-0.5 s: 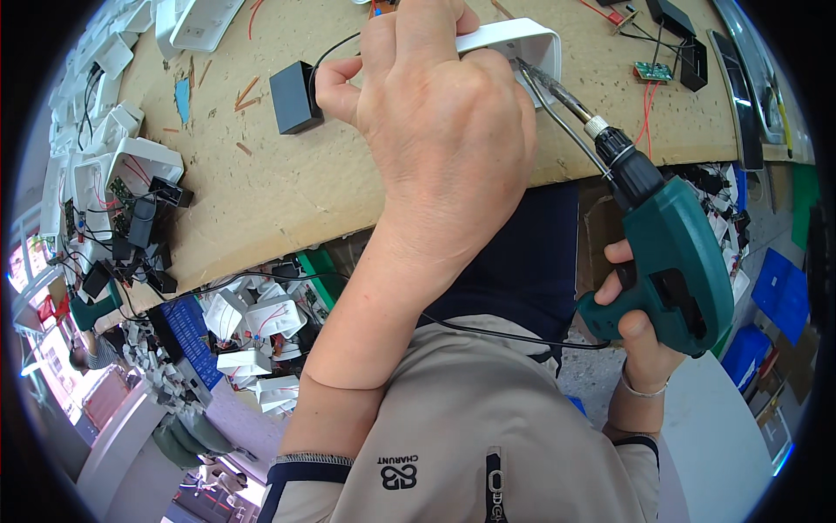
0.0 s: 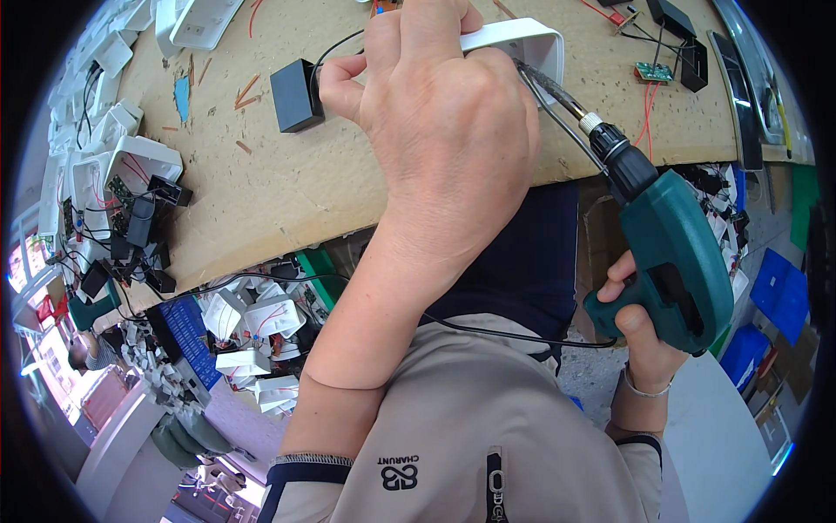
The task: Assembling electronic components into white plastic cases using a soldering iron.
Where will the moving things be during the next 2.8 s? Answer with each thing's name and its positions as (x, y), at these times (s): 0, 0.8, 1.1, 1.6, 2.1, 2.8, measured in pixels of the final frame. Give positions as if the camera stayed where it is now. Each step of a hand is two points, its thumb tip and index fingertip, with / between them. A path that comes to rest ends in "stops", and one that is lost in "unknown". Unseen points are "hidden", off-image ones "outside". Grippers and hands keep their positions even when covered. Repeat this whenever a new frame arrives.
teal soldering gun: (661, 237) (662, 240) (662, 237) (668, 238) (662, 233) (678, 260)
right hand: (624, 314)/(638, 238) (623, 321)/(639, 238) (608, 317)/(636, 250) (626, 322)/(652, 227) (616, 312)/(645, 236) (636, 343)/(659, 239)

